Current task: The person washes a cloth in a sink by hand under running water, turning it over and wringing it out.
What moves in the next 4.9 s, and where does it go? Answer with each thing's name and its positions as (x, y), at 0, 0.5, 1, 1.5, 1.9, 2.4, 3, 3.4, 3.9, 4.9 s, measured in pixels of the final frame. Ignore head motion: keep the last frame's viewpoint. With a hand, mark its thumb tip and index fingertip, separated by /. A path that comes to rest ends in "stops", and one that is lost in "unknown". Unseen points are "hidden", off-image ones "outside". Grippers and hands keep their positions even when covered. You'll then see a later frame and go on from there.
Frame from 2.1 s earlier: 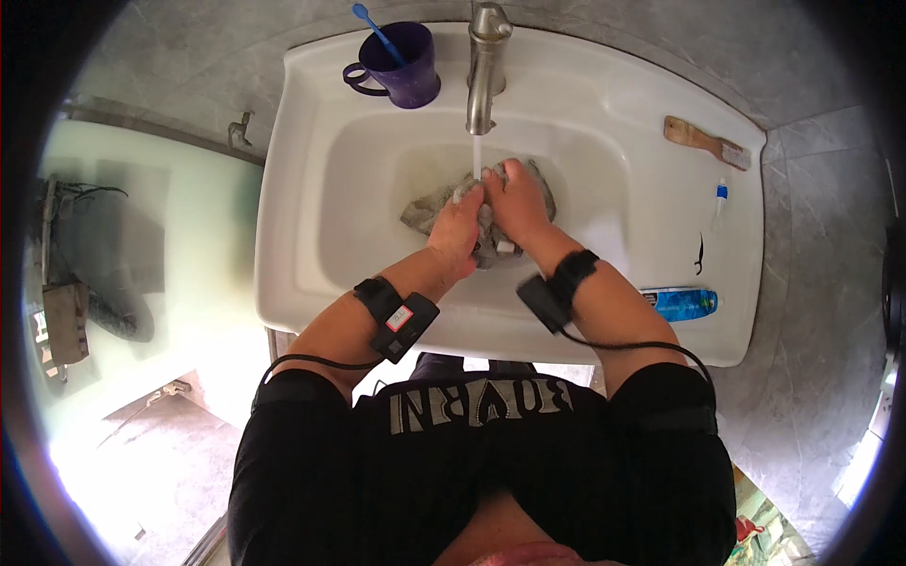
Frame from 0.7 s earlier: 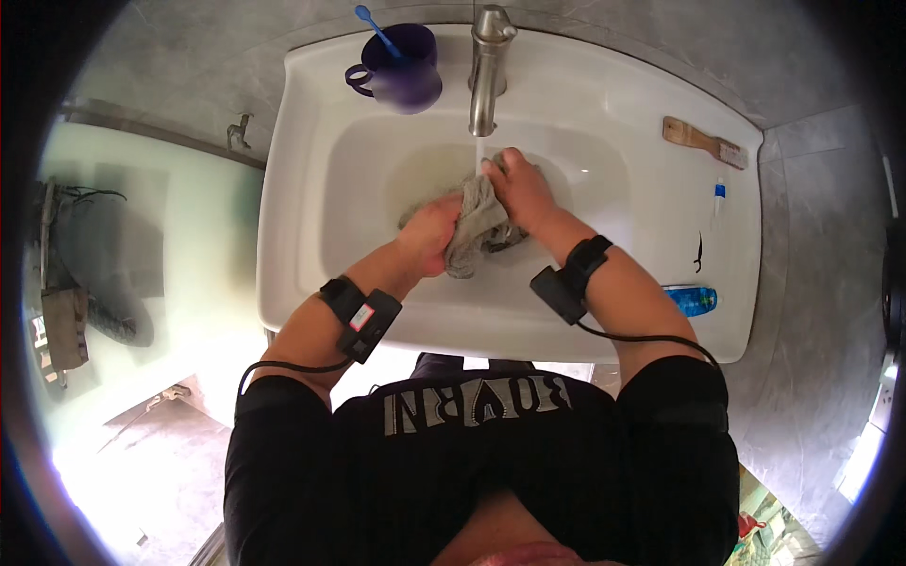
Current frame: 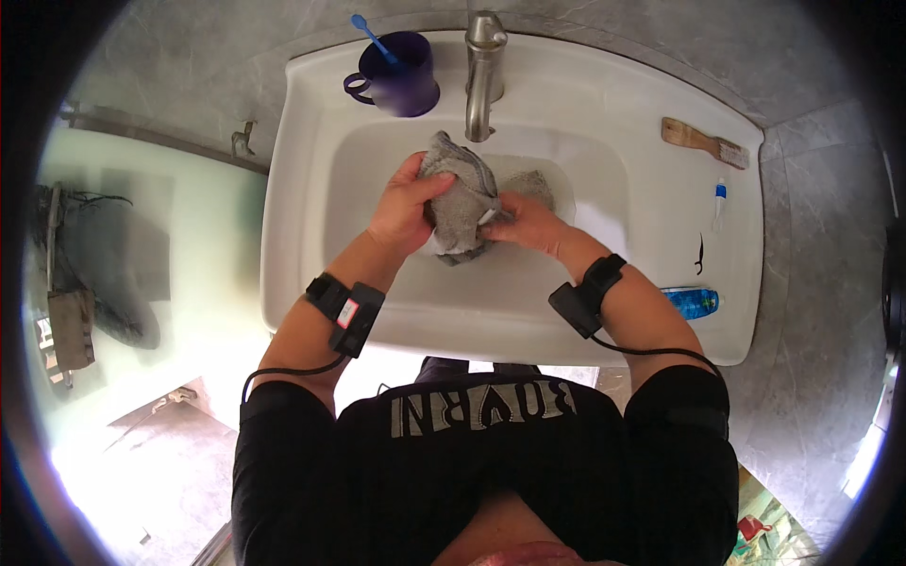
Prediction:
gray patterned cloth: (462, 202) (506, 213) (482, 227) (486, 213) (489, 179) (486, 179) (479, 208) (479, 218) (496, 202) (442, 212)
left hand: (449, 174)/(448, 147) (447, 184)/(481, 197) (462, 174)/(486, 183) (428, 200)/(434, 181) (282, 137)/(294, 124) (301, 153)/(304, 139) (410, 192)/(409, 167) (442, 214)/(442, 188) (455, 182)/(483, 195) (454, 172)/(478, 187)
right hand: (488, 225)/(483, 205) (459, 227)/(453, 215) (495, 175)/(505, 183) (532, 185)/(520, 175) (623, 131)/(615, 110) (641, 100)/(633, 85) (543, 188)/(545, 162) (514, 196)/(515, 176) (446, 217)/(462, 211) (446, 238)/(456, 220)

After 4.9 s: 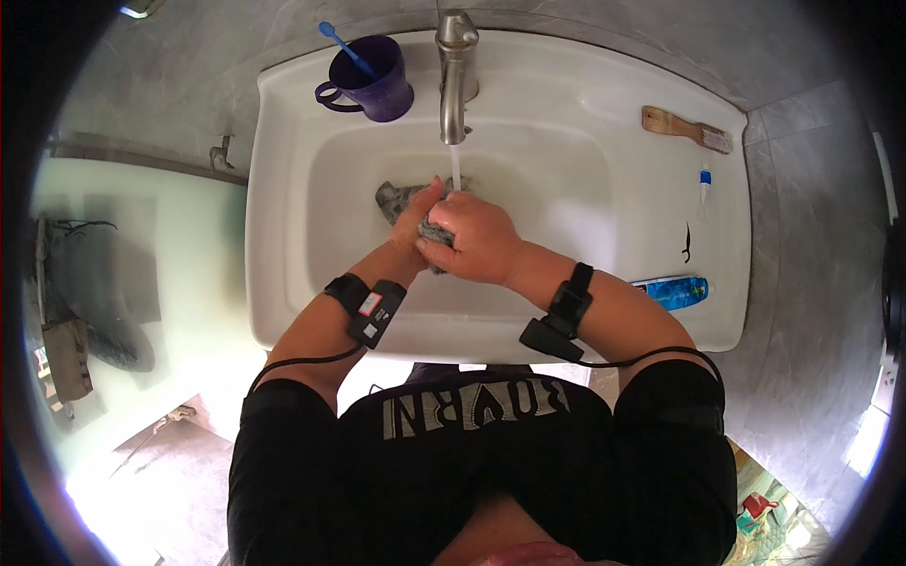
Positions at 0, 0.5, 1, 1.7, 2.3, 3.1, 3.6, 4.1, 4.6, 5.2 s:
gray patterned cloth: (425, 216) (455, 213) (463, 202) (446, 223) (453, 215) (447, 224) (449, 223) (461, 228) (466, 219) (478, 238)
left hand: (434, 175)/(459, 187) (383, 176)/(388, 172) (354, 211)/(350, 215) (444, 236)/(438, 211) (437, 192)/(439, 192) (458, 205)/(470, 208) (436, 190)/(447, 185) (461, 202)/(476, 208) (420, 197)/(417, 195) (448, 197)/(471, 201)
right hand: (430, 243)/(439, 224) (523, 183)/(547, 194) (572, 159)/(579, 159) (534, 203)/(534, 200) (523, 189)/(512, 178) (452, 197)/(464, 199) (470, 209)/(468, 203) (475, 185)/(481, 181) (504, 265)/(500, 254) (497, 204)/(495, 212)

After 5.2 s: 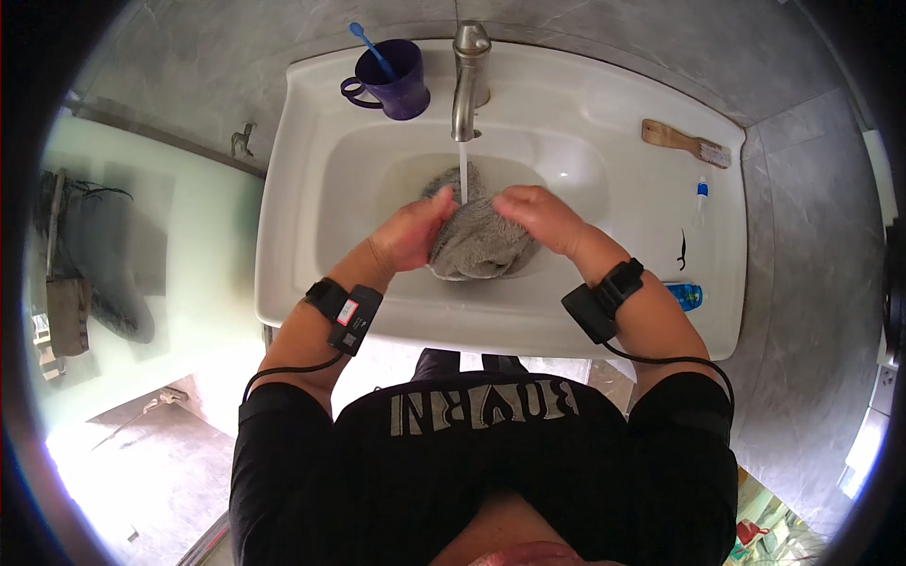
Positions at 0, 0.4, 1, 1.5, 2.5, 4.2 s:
gray patterned cloth: (477, 233) (470, 223) (464, 222) (476, 220) (477, 230) (458, 217)
left hand: (450, 192)/(472, 197) (453, 184)/(472, 186) (466, 200)/(482, 200) (471, 201)/(487, 204) (472, 202)/(484, 196) (429, 252)/(437, 194)
right hand: (497, 202)/(494, 211) (475, 194)/(481, 189) (466, 193)/(476, 193) (475, 178)/(484, 178) (475, 171)/(484, 172) (502, 252)/(493, 198)

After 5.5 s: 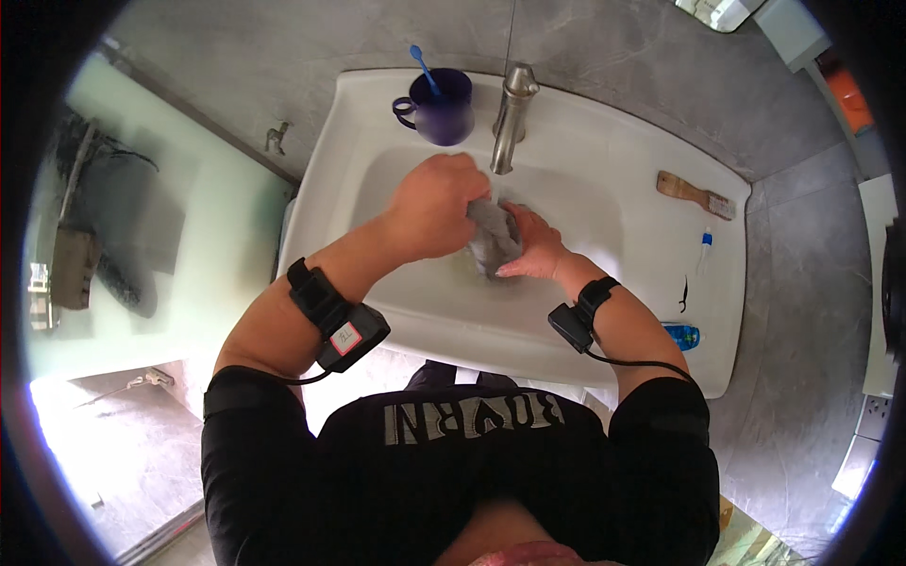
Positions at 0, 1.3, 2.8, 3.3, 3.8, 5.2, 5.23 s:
gray patterned cloth: (491, 235) (487, 232) (487, 220) (480, 312) (505, 256) (502, 224) (503, 226)
left hand: (460, 208)/(476, 193) (438, 229)/(432, 223) (465, 233)/(490, 254) (459, 239)/(509, 259) (469, 225)/(514, 217) (457, 214)/(470, 204) (463, 216)/(464, 199)
right hand: (504, 269)/(509, 205) (512, 230)/(507, 207) (530, 218)/(526, 199) (501, 332)/(460, 289) (559, 216)/(516, 213) (545, 198)/(534, 183) (546, 200)/(529, 187)

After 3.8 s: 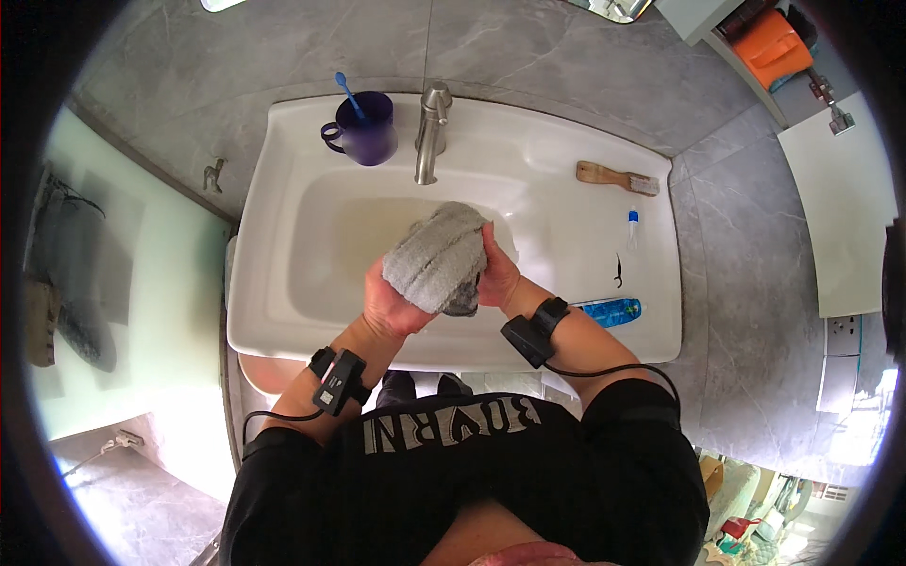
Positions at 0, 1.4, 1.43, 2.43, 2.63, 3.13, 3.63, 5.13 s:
gray patterned cloth: (439, 259) (432, 230) (433, 231) (430, 274) (432, 281) (428, 288) (431, 254) (197, 380)
left hand: (402, 234)/(443, 222) (390, 226)/(401, 216) (395, 227)/(395, 212) (476, 335)/(481, 319) (475, 341)/(470, 333) (479, 338)/(490, 328) (450, 322)/(457, 321) (153, 402)/(146, 385)
right hand: (485, 215)/(444, 218) (469, 199)/(458, 188) (470, 200)/(454, 192) (429, 282)/(422, 267) (430, 291)/(427, 276) (436, 293)/(430, 289) (421, 243)/(420, 233) (388, 239)/(387, 234)

